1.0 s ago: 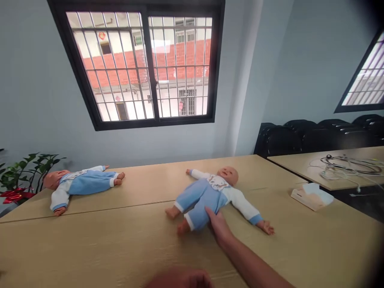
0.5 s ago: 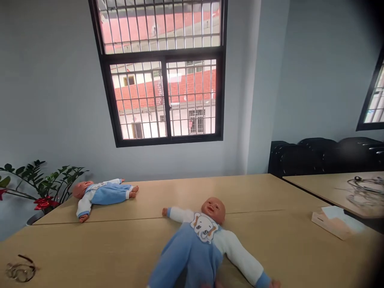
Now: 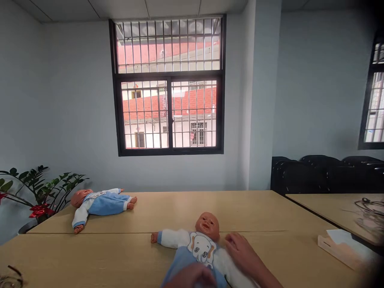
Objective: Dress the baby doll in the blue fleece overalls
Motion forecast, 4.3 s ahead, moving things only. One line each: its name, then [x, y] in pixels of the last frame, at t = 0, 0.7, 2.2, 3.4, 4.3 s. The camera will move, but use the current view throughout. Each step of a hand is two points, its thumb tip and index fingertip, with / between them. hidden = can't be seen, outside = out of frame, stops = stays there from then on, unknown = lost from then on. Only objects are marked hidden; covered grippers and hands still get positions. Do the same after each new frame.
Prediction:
baby doll in white top: [201, 258] [202, 248] hidden [189, 235] [188, 236]
blue fleece overalls: [193, 266] [200, 260] [201, 262] [196, 257] [190, 265]
right hand: [222, 241]/[224, 248] [225, 236]/[226, 246] [214, 252]/[215, 257] [185, 223]/[183, 223] [192, 226]/[191, 220]

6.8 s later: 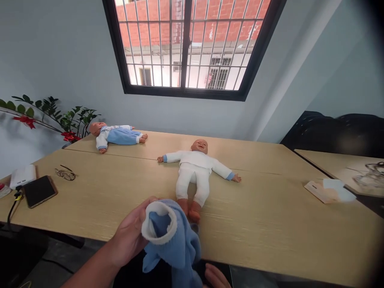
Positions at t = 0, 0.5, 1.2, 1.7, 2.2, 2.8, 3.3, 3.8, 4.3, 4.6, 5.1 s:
blue fleece overalls: [173, 246] [199, 176] [192, 208] [190, 210] [189, 212] [189, 215] [193, 208] [190, 204] [193, 205] [192, 200] [195, 203]
left hand: [148, 210]/[159, 214] [153, 134]/[155, 142] [166, 231]/[165, 230] [188, 178]/[189, 176] [186, 178]/[189, 177] [186, 198]/[180, 192] [188, 201]/[191, 190] [185, 180]/[192, 186] [187, 183]/[189, 191] [184, 192]/[195, 192] [186, 191]/[192, 188]

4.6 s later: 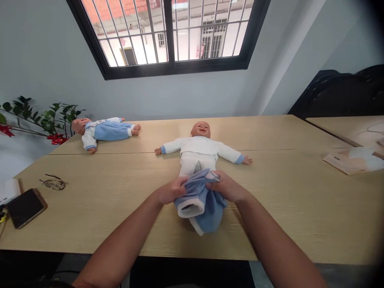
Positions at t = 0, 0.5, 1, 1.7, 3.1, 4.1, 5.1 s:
blue fleece overalls: [202, 200] [205, 203] [215, 223] hidden [191, 196] [190, 194] [201, 170]
left hand: [190, 194]/[203, 187] [193, 192]/[199, 183] [205, 249]/[213, 235] unknown
right hand: [204, 184]/[199, 185] [204, 197]/[194, 193] [191, 178]/[195, 183] [176, 186]/[184, 175] [183, 168]/[182, 163] [191, 164]/[195, 156] [226, 149]/[222, 146]

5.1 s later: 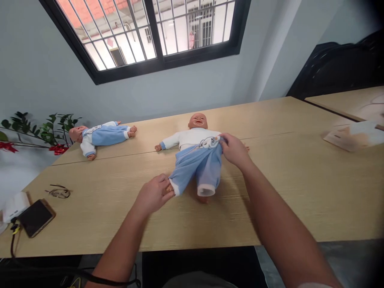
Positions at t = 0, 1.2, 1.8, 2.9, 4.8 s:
blue fleece overalls: [198, 164] [204, 175] [204, 174] [200, 172] [203, 177]
left hand: [173, 191]/[170, 190] [195, 170]/[191, 154] [206, 152]/[209, 149] [207, 151]/[208, 153] [202, 181]/[210, 174]
right hand: [221, 140]/[217, 138] [226, 143]/[220, 147] [230, 142]/[228, 142] [208, 171]/[204, 168] unknown

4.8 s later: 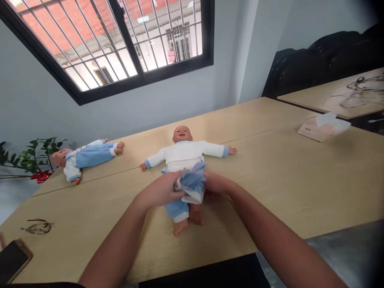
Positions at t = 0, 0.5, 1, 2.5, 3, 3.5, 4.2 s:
blue fleece overalls: [187, 188] [192, 204] [197, 203] [194, 174] [199, 169] [197, 171] [197, 172]
left hand: [186, 192]/[193, 183] [188, 224]/[189, 225] [187, 216]/[188, 220] [187, 183]/[188, 172] [187, 185]/[186, 173] [191, 208]/[199, 202] [219, 214]/[217, 201]

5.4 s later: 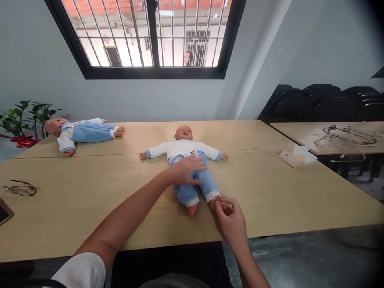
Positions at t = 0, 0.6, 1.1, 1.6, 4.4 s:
baby doll in white top: [186, 157] [185, 158] [184, 158] [186, 159] [190, 173]
blue fleece overalls: [192, 180] [191, 174] [192, 173] [192, 174] [198, 191]
left hand: [196, 177]/[205, 167] [169, 155]/[170, 157] [163, 152]/[163, 155] [177, 170]/[175, 172] [175, 202]/[193, 212]
right hand: [214, 201]/[219, 201] [186, 212]/[193, 201] [205, 202]/[208, 195] [202, 201]/[206, 194] [189, 234]/[199, 229]

